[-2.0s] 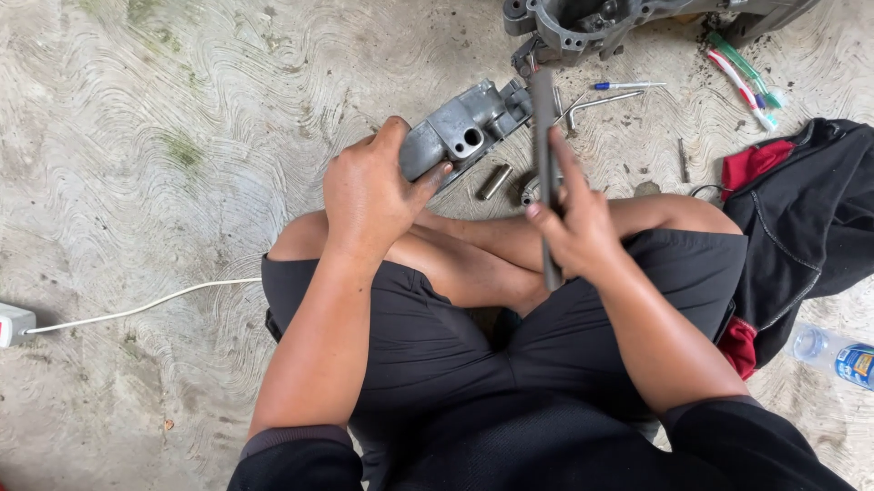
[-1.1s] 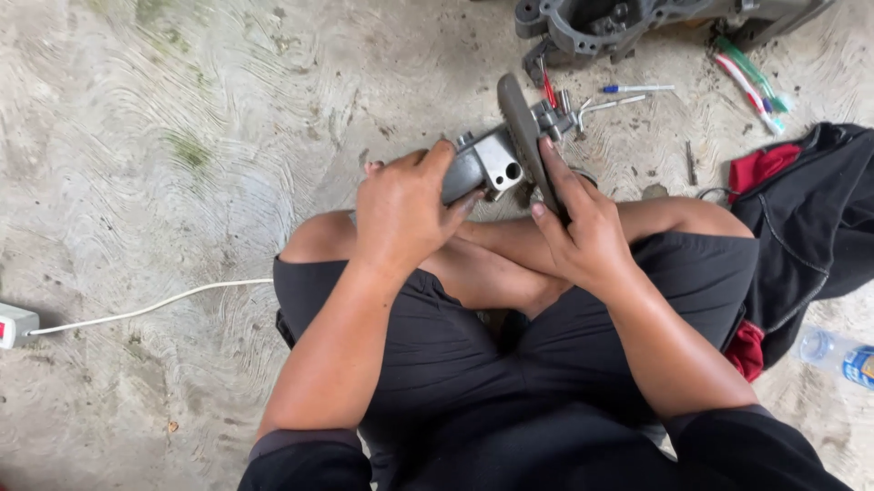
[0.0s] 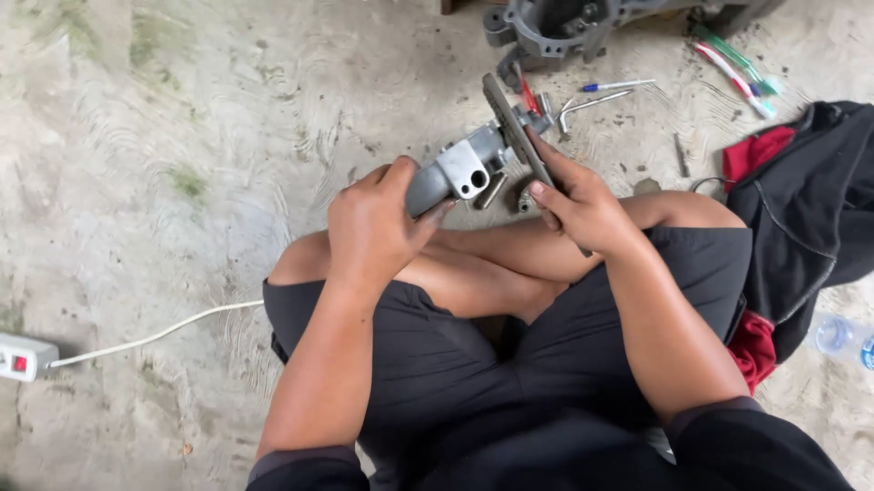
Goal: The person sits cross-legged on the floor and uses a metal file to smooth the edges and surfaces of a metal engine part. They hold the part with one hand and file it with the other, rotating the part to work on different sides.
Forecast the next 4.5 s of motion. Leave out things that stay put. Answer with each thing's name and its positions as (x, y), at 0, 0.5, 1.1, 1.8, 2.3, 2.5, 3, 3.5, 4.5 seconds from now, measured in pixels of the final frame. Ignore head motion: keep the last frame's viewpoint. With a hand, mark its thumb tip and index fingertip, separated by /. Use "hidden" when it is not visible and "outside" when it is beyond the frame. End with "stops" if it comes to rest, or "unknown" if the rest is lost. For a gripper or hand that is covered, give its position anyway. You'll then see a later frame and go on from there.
gray metal engine cover: (457, 169) (447, 164) (446, 167) (451, 177) (447, 176) (446, 174) (445, 176) (448, 171) (434, 159)
flat metal file: (530, 155) (526, 149) (524, 157) (528, 169) (527, 168) (525, 160) (519, 156) (516, 180) (496, 205)
left hand: (446, 205)/(412, 180) (442, 200)/(405, 174) (442, 204)/(406, 172) (445, 215)/(412, 182) (444, 213)/(409, 176) (441, 206)/(410, 171) (439, 209)/(411, 173) (445, 205)/(417, 169) (440, 195)/(410, 152)
right hand: (536, 184)/(528, 133) (526, 183)/(526, 124) (529, 197)/(529, 137) (527, 202)/(530, 141) (521, 213)/(526, 145) (525, 202)/(526, 140) (510, 204)/(523, 144) (525, 222)/(512, 164) (486, 245)/(479, 177)

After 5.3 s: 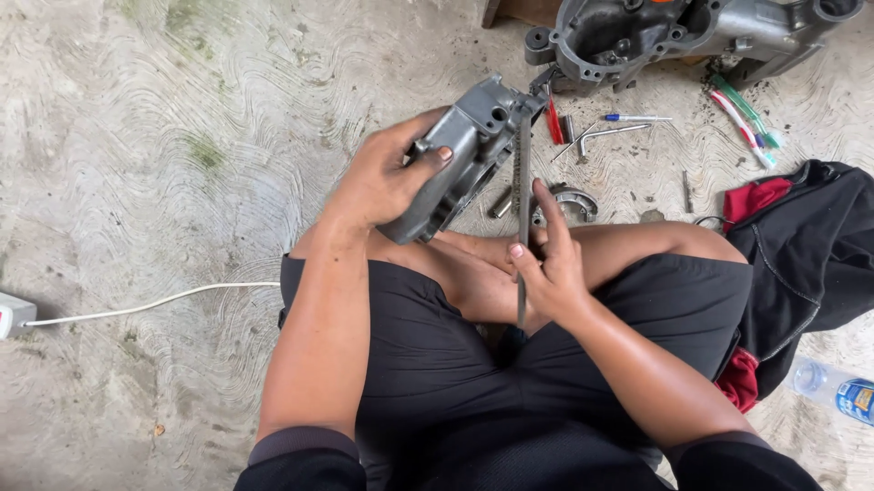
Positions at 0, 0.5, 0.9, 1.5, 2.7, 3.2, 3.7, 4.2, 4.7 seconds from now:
gray metal engine cover: (453, 157) (466, 160) (467, 162) (465, 160) (473, 161) (474, 156) (459, 144) (474, 136) (466, 144)
flat metal file: (523, 225) (481, 257) (479, 255) (481, 258) (525, 245) (520, 256) (502, 246) (517, 238) (515, 240)
left hand: (445, 153)/(455, 112) (477, 143)/(470, 111) (455, 154)/(460, 127) (460, 152)/(464, 126) (463, 153)/(464, 126) (471, 155)/(474, 126) (452, 132)/(450, 110) (482, 157)/(475, 109) (479, 159)/(466, 115)
right hand: (518, 245)/(542, 184) (453, 290)/(483, 206) (461, 283)/(492, 207) (464, 283)/(494, 207) (505, 272)/(512, 205) (503, 279)/(509, 213) (488, 273)/(493, 209) (501, 261)/(505, 199) (499, 265)/(501, 199)

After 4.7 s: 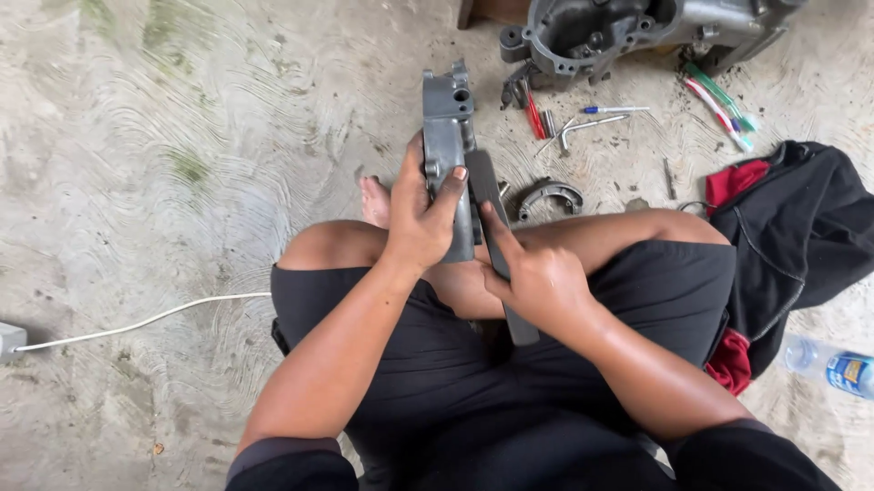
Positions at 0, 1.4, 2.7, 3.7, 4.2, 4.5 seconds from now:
flat metal file: (500, 245) (489, 236) (487, 236) (493, 231) (495, 228) (489, 249)
right hand: (485, 271)/(484, 206) (478, 261)/(473, 193) (469, 261)/(476, 193) (477, 254)/(476, 192) (480, 250)/(480, 189) (486, 267)/(481, 204)

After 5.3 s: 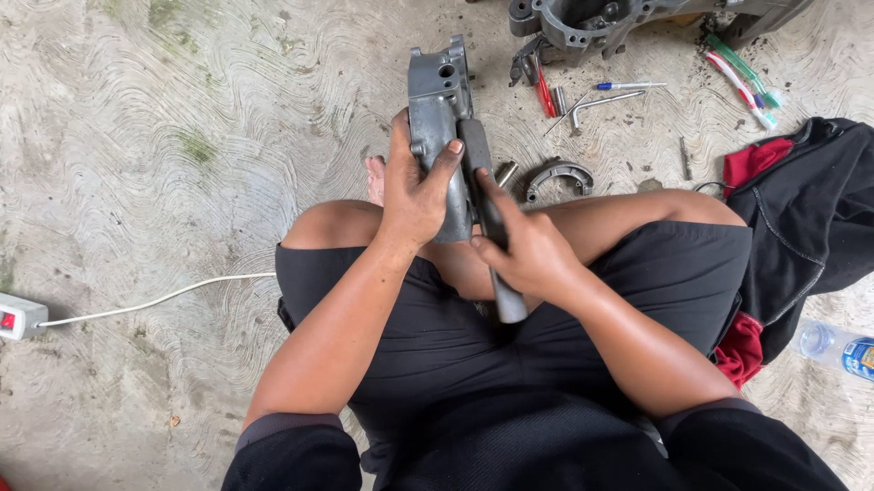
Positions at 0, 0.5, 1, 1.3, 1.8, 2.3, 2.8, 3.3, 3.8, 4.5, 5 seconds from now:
gray metal engine cover: (436, 136) (436, 134) (436, 128) (435, 126) (438, 126) (436, 125) (473, 129) (485, 123) (499, 112) stops
flat metal file: (492, 221) (489, 242) (485, 225) (489, 244) (494, 242) (484, 235) (538, 232) (576, 192) (584, 196) (583, 191) (574, 166)
left hand: (461, 139)/(436, 106) (460, 143)/(436, 110) (461, 138)/(438, 107) (459, 133)/(436, 103) (442, 128)/(437, 105) (424, 129)/(424, 93) (479, 155)/(485, 138) (505, 143)/(509, 128) (528, 148)/(510, 163) (520, 151)/(504, 173) (497, 193)/(515, 159)
right hand: (476, 250)/(476, 171) (473, 267)/(476, 193) (471, 250)/(473, 181) (481, 266)/(477, 194) (486, 271)/(487, 202) (482, 266)/(484, 194) (527, 264)/(520, 216) (556, 177)/(570, 167) (555, 172)/(585, 181) (563, 167)/(591, 179) (582, 121)/(604, 138)

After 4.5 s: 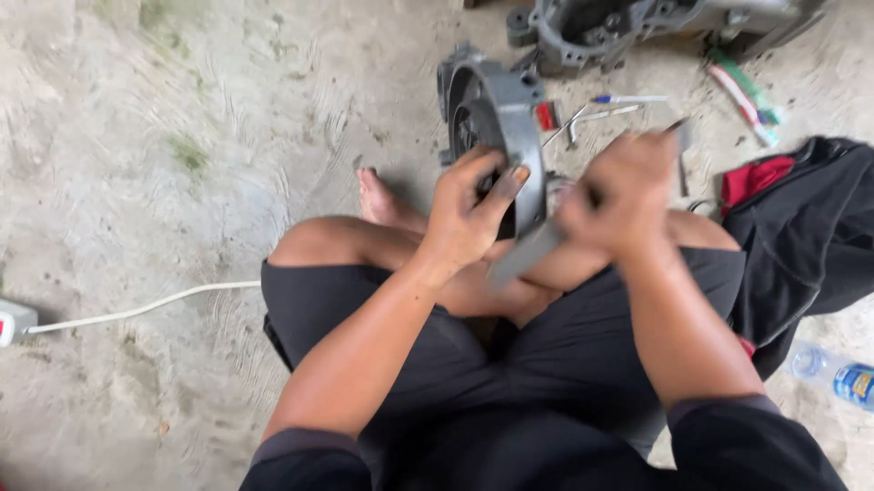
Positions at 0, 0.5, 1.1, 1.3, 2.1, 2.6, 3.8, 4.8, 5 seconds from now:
gray metal engine cover: (500, 130) (504, 132) (510, 127) (509, 122) (478, 145) (477, 142) (482, 144) (486, 157) (487, 158)
flat metal file: (584, 205) (575, 177) (577, 190) (578, 191) (606, 186) (622, 175) (591, 204) (589, 177) (589, 162)
left hand: (523, 168)/(507, 188) (499, 208)/(517, 174) (556, 249)/(541, 169) (555, 263)/(545, 160) (518, 177)/(447, 127) (505, 180)/(473, 123) (496, 172)/(483, 136) (523, 196)/(487, 142) (523, 196)/(487, 144)
right hand: (565, 180)/(592, 193) (584, 132)/(606, 149) (551, 154)/(586, 172) (556, 150)/(590, 168) (565, 172)/(607, 173) (614, 154)/(627, 156) (572, 186)/(590, 195) (549, 167)/(576, 186) (561, 156)/(579, 158)

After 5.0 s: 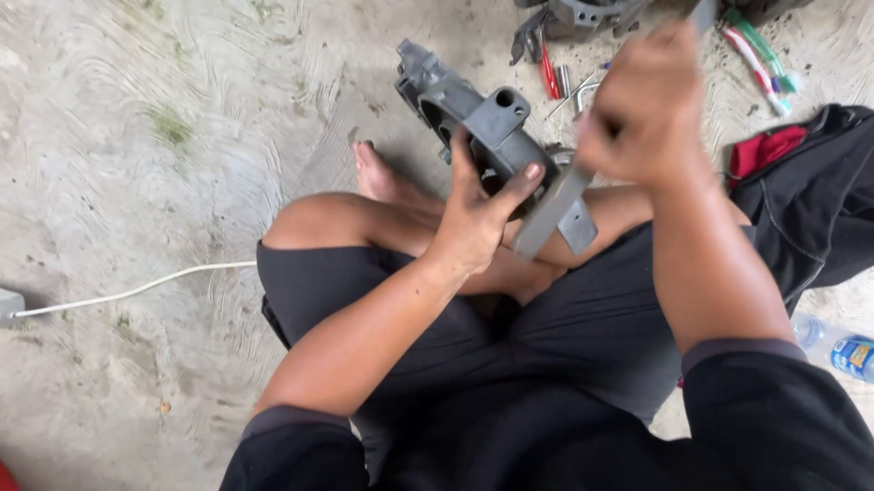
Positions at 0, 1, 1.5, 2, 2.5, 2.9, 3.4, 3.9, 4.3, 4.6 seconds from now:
gray metal engine cover: (492, 136) (476, 119) (478, 121) (482, 128) (479, 128) (484, 120) (508, 127) (506, 111) (503, 115) (490, 114)
flat metal file: (601, 139) (596, 193) (597, 193) (585, 206) (580, 208) (558, 174) (581, 143) (597, 136) (573, 153) (593, 130)
left hand: (530, 177)/(490, 121) (500, 125)/(459, 88) (511, 156)/(489, 99) (524, 162)/(492, 105) (514, 157)/(499, 136) (515, 167)/(508, 161) (569, 224)/(535, 153) (572, 211)/(545, 166) (569, 214)/(537, 155) (574, 220)/(525, 149)
right hand: (571, 133)/(590, 135) (564, 175)/(597, 191) (578, 169)/(596, 181) (572, 184)/(583, 192) (556, 196)/(575, 202) (573, 124)/(579, 143) (604, 98)/(608, 130) (605, 92)/(629, 123) (586, 106)/(602, 137) (587, 88)/(616, 118)

